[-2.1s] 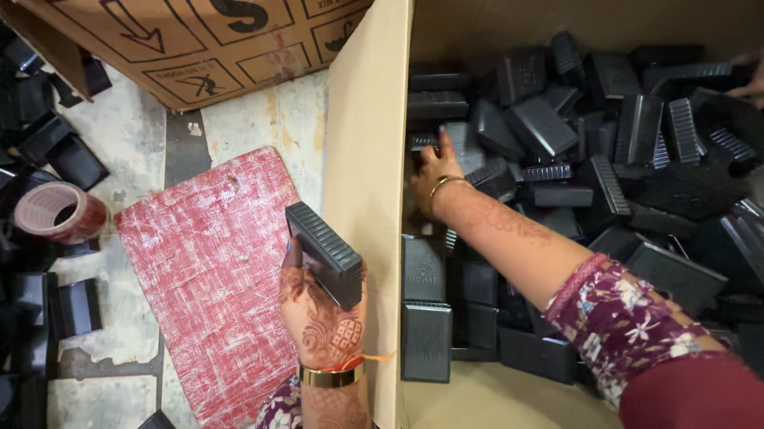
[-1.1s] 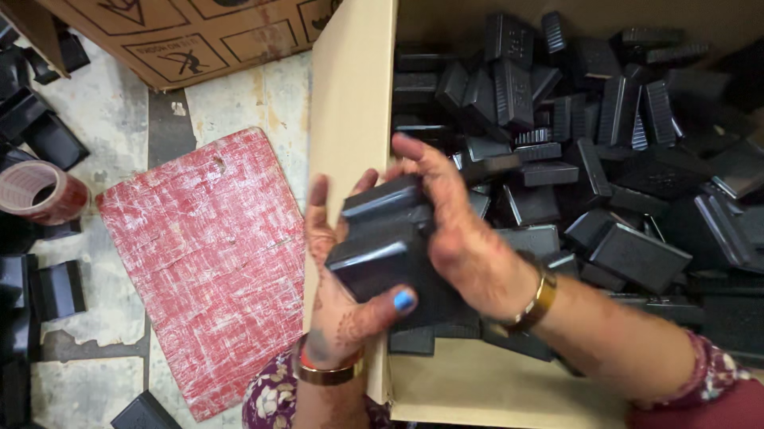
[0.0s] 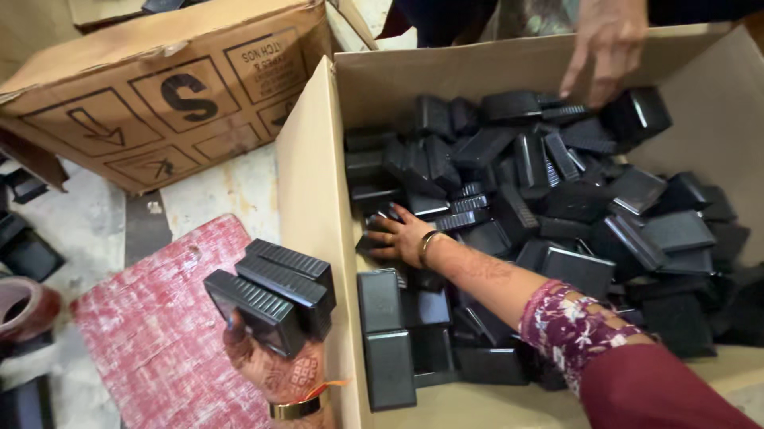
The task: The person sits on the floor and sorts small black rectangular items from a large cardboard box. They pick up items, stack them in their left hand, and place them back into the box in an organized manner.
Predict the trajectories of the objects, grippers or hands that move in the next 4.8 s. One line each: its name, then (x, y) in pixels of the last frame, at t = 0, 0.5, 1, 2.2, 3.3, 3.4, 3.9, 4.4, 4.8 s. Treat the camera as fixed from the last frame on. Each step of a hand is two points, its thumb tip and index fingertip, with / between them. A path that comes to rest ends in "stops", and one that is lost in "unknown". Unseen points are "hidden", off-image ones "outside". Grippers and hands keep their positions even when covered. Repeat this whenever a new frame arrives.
stack of black plastic cases: (272, 298) (270, 299) (275, 298) (280, 296) (291, 287) (293, 277) (296, 279) (289, 292) (286, 294)
black plastic case: (377, 236) (380, 234) (368, 237) (388, 211) (372, 214) (372, 216) (381, 240) (372, 245) (373, 248)
left hand: (228, 322)/(243, 280) (228, 321)/(243, 278) (232, 320)/(244, 278) (236, 317)/(249, 275) (254, 279)/(259, 242) (254, 284)/(261, 246) (246, 307)/(253, 268) (245, 312)/(261, 270) (243, 315)/(259, 272)
right hand: (397, 257)/(370, 255) (403, 258)/(399, 257) (381, 260)/(356, 250) (412, 231)/(410, 192) (367, 222)/(387, 198) (365, 227)/(385, 196) (376, 236)/(376, 241) (364, 243)/(372, 232) (369, 246)/(385, 230)

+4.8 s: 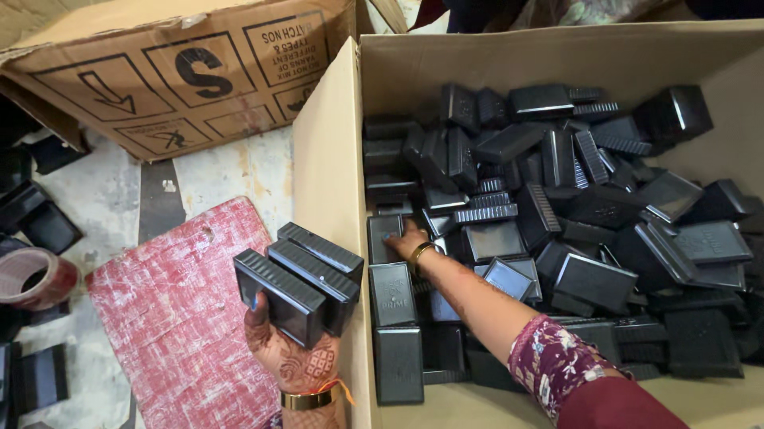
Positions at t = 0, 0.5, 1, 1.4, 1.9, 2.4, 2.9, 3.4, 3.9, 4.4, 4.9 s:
stack of black plastic cases: (298, 284) (300, 285) (301, 285) (301, 279) (320, 286) (406, 353) (434, 396) (437, 385) (461, 225) (386, 235) (386, 234)
left hand: (254, 303)/(271, 260) (256, 303)/(264, 260) (258, 303)/(279, 261) (244, 301)/(275, 261) (267, 300)/(279, 259) (413, 351)/(370, 259) (380, 404)/(396, 255) (383, 381)/(395, 250) (277, 262)/(295, 253) (289, 271)/(296, 263) (290, 273)/(296, 266)
right hand: (381, 237)/(399, 221) (381, 238)/(397, 218) (384, 239)/(396, 223) (382, 239)/(394, 224) (380, 237)/(392, 221) (449, 330)/(432, 235) (408, 391)/(455, 293) (404, 389)/(446, 290) (461, 211)/(470, 179) (379, 241)/(376, 233) (396, 216)/(380, 224)

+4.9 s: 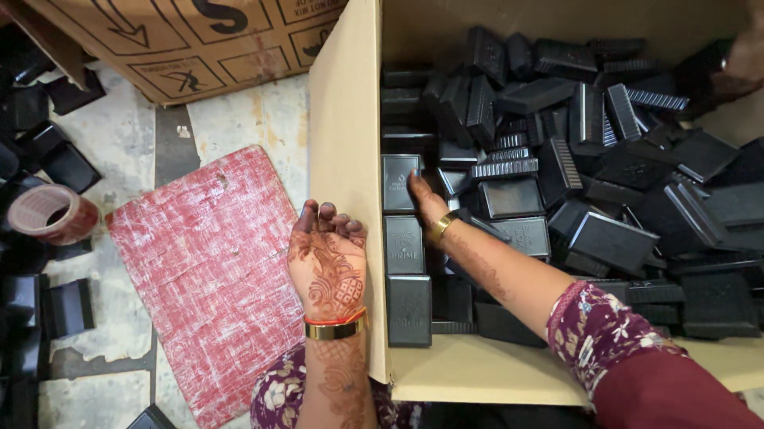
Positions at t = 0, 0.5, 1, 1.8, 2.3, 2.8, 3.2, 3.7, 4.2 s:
stack of black plastic cases: hidden hidden hidden (324, 214) (438, 265) (364, 221) (385, 238) (402, 235) (405, 236)
left hand: (304, 214)/(311, 207) (298, 214)/(303, 209) (304, 207)/(307, 203) (294, 222)/(315, 196) (435, 273)/(395, 200) (323, 232)/(341, 191) (371, 251)/(373, 205) (380, 240)/(375, 189) (387, 244)/(376, 186)
right hand: (411, 169)/(394, 179) (414, 172)/(427, 156) (471, 259)/(471, 234) (419, 320)/(417, 266) (500, 247)/(488, 221) (452, 251)/(442, 217) (500, 200)/(499, 173) (449, 257)/(438, 237) (461, 256)/(468, 236)

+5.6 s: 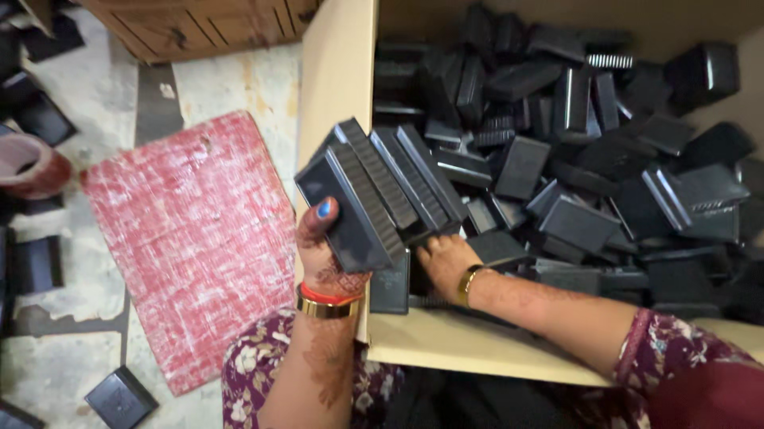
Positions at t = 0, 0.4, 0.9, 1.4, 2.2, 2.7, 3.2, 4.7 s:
stack of black plastic cases: (376, 197) (317, 177) (289, 176) (289, 154) (275, 164) (280, 165) (277, 166) (287, 162)
left hand: (327, 205)/(359, 173) (255, 208)/(284, 156) (236, 208)/(251, 175) (226, 144)/(242, 106) (221, 160)/(239, 119) (221, 172)/(241, 128) (224, 187)/(239, 139) (233, 175)/(257, 134)
right hand: (433, 292)/(426, 254) (511, 185)/(511, 179) (450, 199)/(455, 159) (428, 212)/(426, 168) (607, 144)/(706, 92) (426, 262)/(415, 226) (520, 225)/(516, 209) (483, 199)/(486, 181)

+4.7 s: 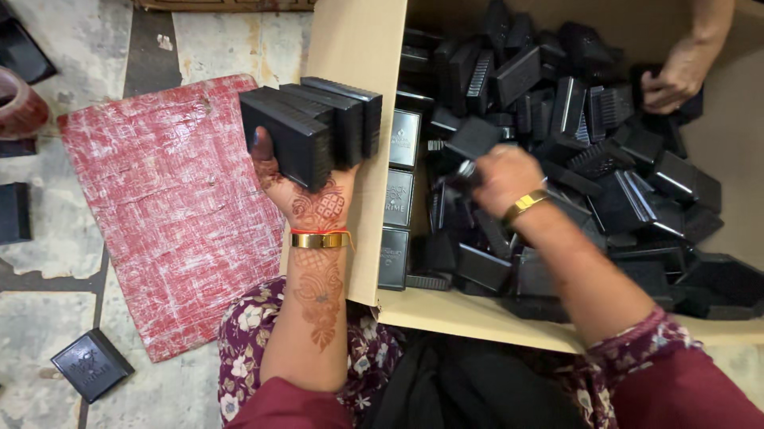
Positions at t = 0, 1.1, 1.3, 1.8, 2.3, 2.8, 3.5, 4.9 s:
black plastic case: hidden hidden hidden hidden hidden hidden (436, 246) (420, 241)
left hand: (258, 134)/(283, 96) (253, 136)/(275, 96) (261, 133)/(283, 93) (259, 138)/(284, 96) (253, 139)/(273, 101) (241, 138)/(257, 98) (257, 132)/(276, 96) (247, 140)/(271, 106)
right hand: (478, 190)/(483, 174) (590, 177)/(613, 148) (541, 162)/(565, 130) (446, 242)/(417, 217) (403, 247)/(396, 209) (432, 248)/(427, 217) (642, 259)/(674, 194) (435, 286)/(418, 266)

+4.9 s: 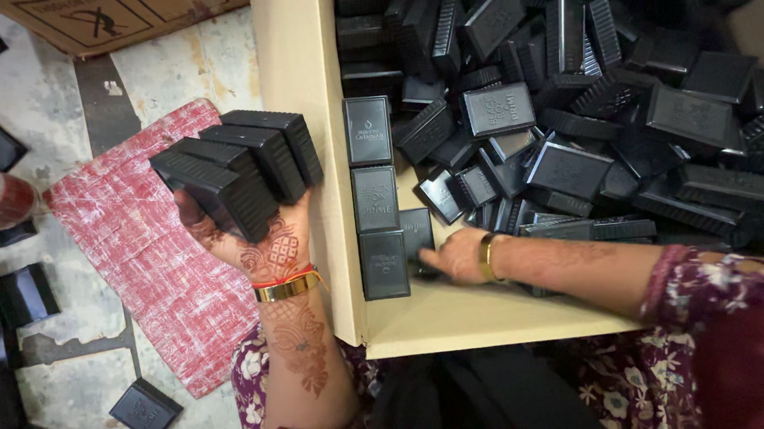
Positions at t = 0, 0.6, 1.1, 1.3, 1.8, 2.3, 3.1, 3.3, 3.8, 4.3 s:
stack of black plastic cases: (236, 172) (238, 171) (254, 174) (364, 208) (450, 242) (440, 253) (427, 260) stops
black plastic case: hidden hidden hidden hidden hidden hidden (457, 200) (442, 185) (355, 164) (345, 164)
left hand: (179, 198)/(197, 149) (182, 200)/(202, 159) (187, 225)/(217, 138) (347, 250)/(334, 128) (324, 214)/(329, 110) (354, 207)/(344, 114) (395, 214)/(369, 122) (431, 213)/(397, 133) (355, 182)/(321, 122) (345, 180)/(304, 121)
right hand: (451, 272)/(430, 253) (424, 228)/(416, 192) (434, 179)/(441, 168) (424, 297)/(437, 102) (452, 253)/(445, 212) (445, 266)/(440, 223) (483, 185)/(476, 167) (516, 166)/(488, 128) (455, 200)/(445, 189) (429, 218)/(420, 178)

